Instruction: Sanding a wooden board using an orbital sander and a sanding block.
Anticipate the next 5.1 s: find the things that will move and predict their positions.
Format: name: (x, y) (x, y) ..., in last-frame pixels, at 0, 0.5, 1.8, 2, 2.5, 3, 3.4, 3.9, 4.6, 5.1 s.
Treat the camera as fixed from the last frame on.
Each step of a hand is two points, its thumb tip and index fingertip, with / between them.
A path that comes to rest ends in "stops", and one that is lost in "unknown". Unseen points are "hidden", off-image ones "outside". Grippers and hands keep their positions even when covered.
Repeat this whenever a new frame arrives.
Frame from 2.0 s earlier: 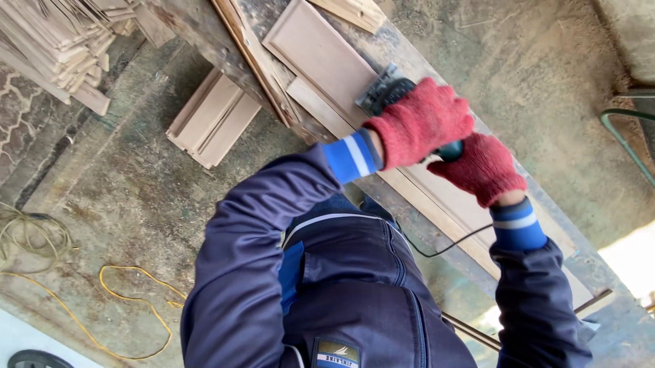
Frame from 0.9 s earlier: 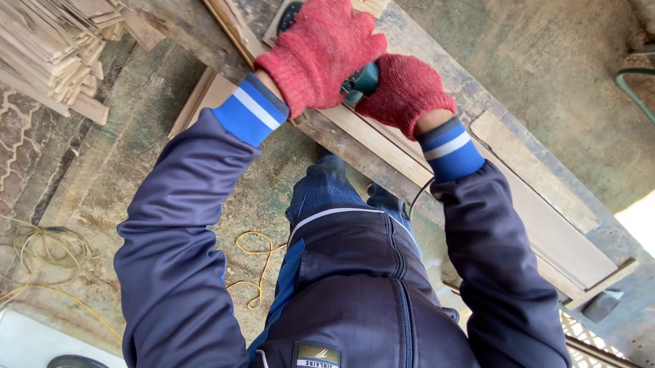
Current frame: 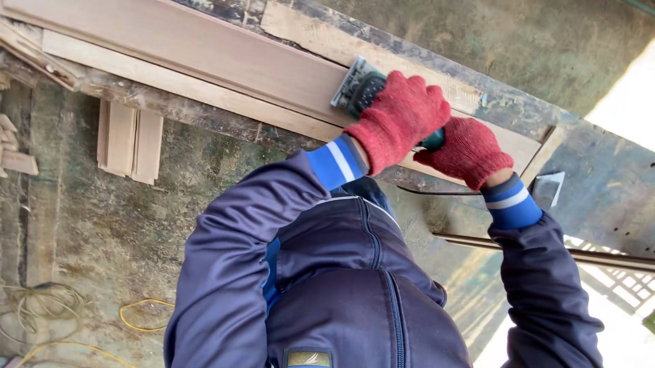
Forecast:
teal orbital sander: (381, 102) (412, 133) (469, 133) (464, 137) (397, 123) (318, 99) (423, 126) (449, 130) (269, 85) (353, 108)
left hand: (425, 113)/(431, 108) (467, 148)/(478, 146) (527, 151)/(528, 152) (519, 152)/(520, 151) (406, 143)/(435, 105) (320, 118)/(330, 62) (470, 134)/(474, 131) (494, 140)/(495, 139) (257, 104)/(250, 57) (351, 124)/(370, 75)
right hand: (417, 158)/(436, 136) (452, 186)/(468, 172) (507, 194)/(519, 175) (508, 192)/(525, 172) (433, 166)/(436, 136) (349, 130)/(349, 105) (476, 178)/(490, 154) (493, 185)/(507, 164) (291, 119)/(285, 87) (384, 150)/(384, 118)

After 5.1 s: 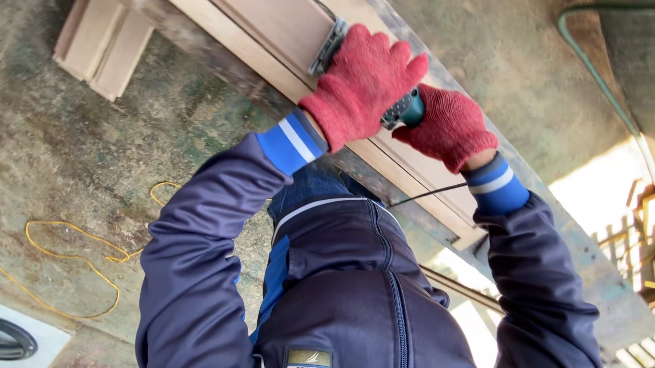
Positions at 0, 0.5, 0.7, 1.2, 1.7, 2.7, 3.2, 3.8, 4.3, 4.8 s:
teal orbital sander: (379, 87) (435, 162) (463, 173) (552, 238) (554, 294) (545, 254) stops
folded blue-grey sandpaper pad: (495, 242) (495, 242) (495, 242) (495, 242) (495, 242) (535, 270) (528, 184) (559, 158) (520, 171) (566, 172)
left hand: (378, 96)/(419, 50) (491, 180)/(502, 172) (515, 199)/(522, 192) (615, 284)/(614, 286) (452, 186)/(453, 178) (394, 137)/(402, 122) (329, 21)/outside (368, 30)/outside (374, 28)/outside (371, 25)/outside
right hand: (400, 135)/(410, 104) (463, 221)/(483, 210) (483, 237)/(505, 226) (532, 308)/(545, 292) (537, 321)/(533, 302) (463, 242)/(474, 250) (465, 172)/(489, 180) (468, 162)/(484, 158) (429, 163)/(462, 161) (461, 156)/(489, 159)

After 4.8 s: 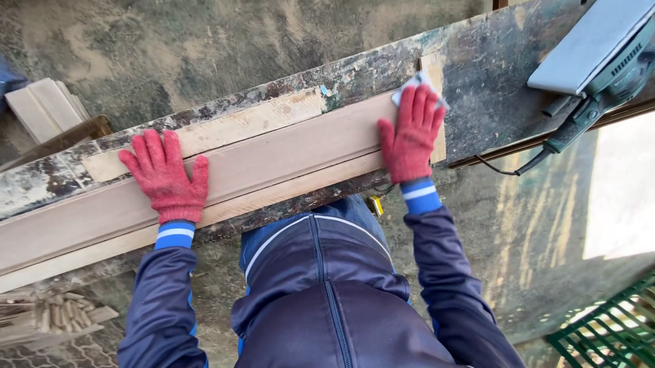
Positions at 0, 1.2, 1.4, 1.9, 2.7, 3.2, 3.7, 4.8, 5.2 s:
folded blue-grey sandpaper pad: (420, 94) (398, 130) (405, 82) (399, 124) (339, 143) (329, 157) (322, 145) (430, 122) (408, 122)
right hand: (376, 123)/(406, 91) (381, 137)/(404, 118) (384, 103)/(411, 83) (381, 137)/(404, 115) (338, 159)/(355, 134) (333, 173)/(343, 145) (330, 162)/(332, 135) (408, 139)/(422, 116) (400, 133)/(413, 114)

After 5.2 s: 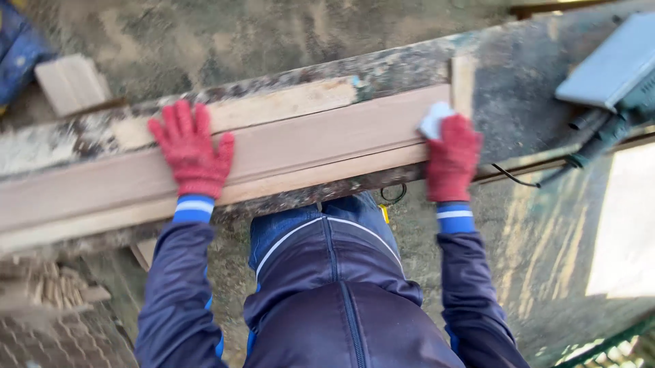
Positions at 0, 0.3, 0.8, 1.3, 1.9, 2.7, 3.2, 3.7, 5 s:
long grooved wooden board: (220, 158) (220, 158) (220, 158) (191, 166) (210, 190) (216, 183) (212, 183) (208, 178) (186, 189)
folded blue-grey sandpaper pad: (437, 121) (324, 136) (286, 143) (86, 197) (28, 221) (29, 219) outside outside (11, 229)
left hand: (234, 134)/(205, 106) (239, 128)/(205, 100) (7, 234)/outside outside outside outside outside outside outside
right hand: (429, 131)/(443, 113) (331, 157)/(330, 132) (289, 158)/(281, 138) (99, 230)/(76, 197) (37, 239)/(18, 217) (23, 242)/(23, 192) outside outside (8, 237)/(11, 228)

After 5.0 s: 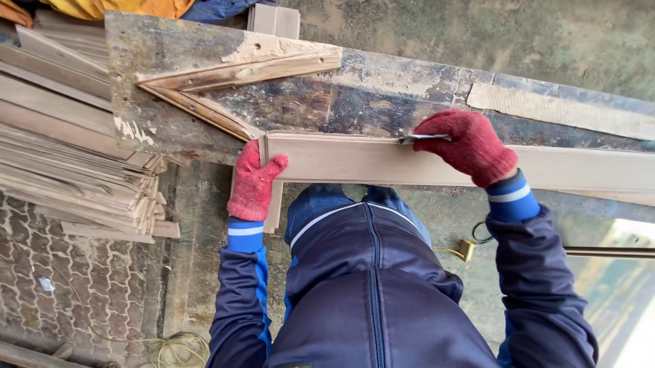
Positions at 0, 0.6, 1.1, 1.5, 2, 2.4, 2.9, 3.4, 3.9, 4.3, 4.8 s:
long grooved wooden board: (471, 166) (481, 171) (494, 168) (497, 159) (524, 155) (537, 151) (531, 159) (519, 154) (529, 155) (510, 154) (471, 155)
folded blue-grey sandpaper pad: (422, 138) (402, 142) (503, 143) (498, 131) (461, 125) (454, 125) (504, 129) (521, 126) (512, 128) (522, 132) (448, 163)
left hand: (289, 157)/(275, 142) (285, 157)/(271, 141) (293, 161)/(279, 151) (363, 133)/(339, 103) (411, 131)/(398, 102) (419, 132)/(400, 105) (405, 135)/(394, 105) (415, 130)/(400, 101) (419, 128)/(407, 100) (419, 130)/(402, 102) (289, 136)/(274, 142)
right hand: (411, 143)/(414, 136) (396, 148)/(401, 145) (496, 148)/(500, 144) (493, 137)/(500, 132) (456, 133)/(463, 128) (448, 134)/(455, 130) (499, 135)/(507, 128) (521, 132)/(525, 124) (509, 134)/(513, 128) (519, 137)/(520, 126) (442, 166)/(448, 157)

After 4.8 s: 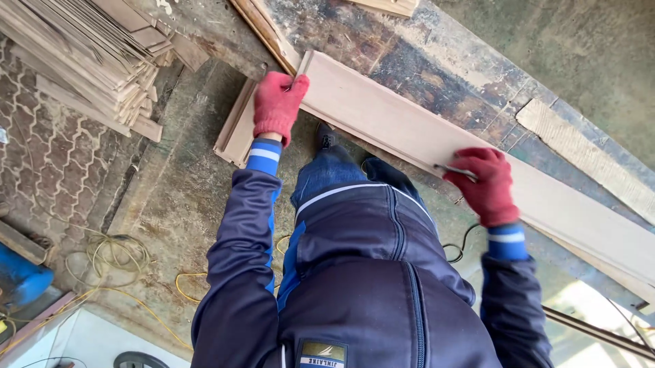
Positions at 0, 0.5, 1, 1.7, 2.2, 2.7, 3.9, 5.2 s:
long grooved wooden board: (481, 172) (447, 152) (446, 149) (501, 178) (500, 175) (507, 183) (495, 152) (540, 170)
folded blue-grey sandpaper pad: (454, 171) (350, 126) (351, 126) (477, 194) (518, 210) (486, 195) (569, 225) (619, 252)
left hand: (307, 76)/(290, 77) (310, 81)/(301, 88) (309, 82)/(302, 86) (318, 83)/(302, 65) (463, 133)/(465, 104) (455, 132)/(459, 107) (562, 172)/(562, 154) (578, 175)/(578, 157)
right hand: (447, 171)/(457, 165) (337, 126)/(351, 126) (339, 122)/(350, 124) (464, 190)/(475, 191) (511, 209)/(523, 210) (486, 199)/(494, 196) (570, 231)/(582, 228) (613, 252)/(630, 258)

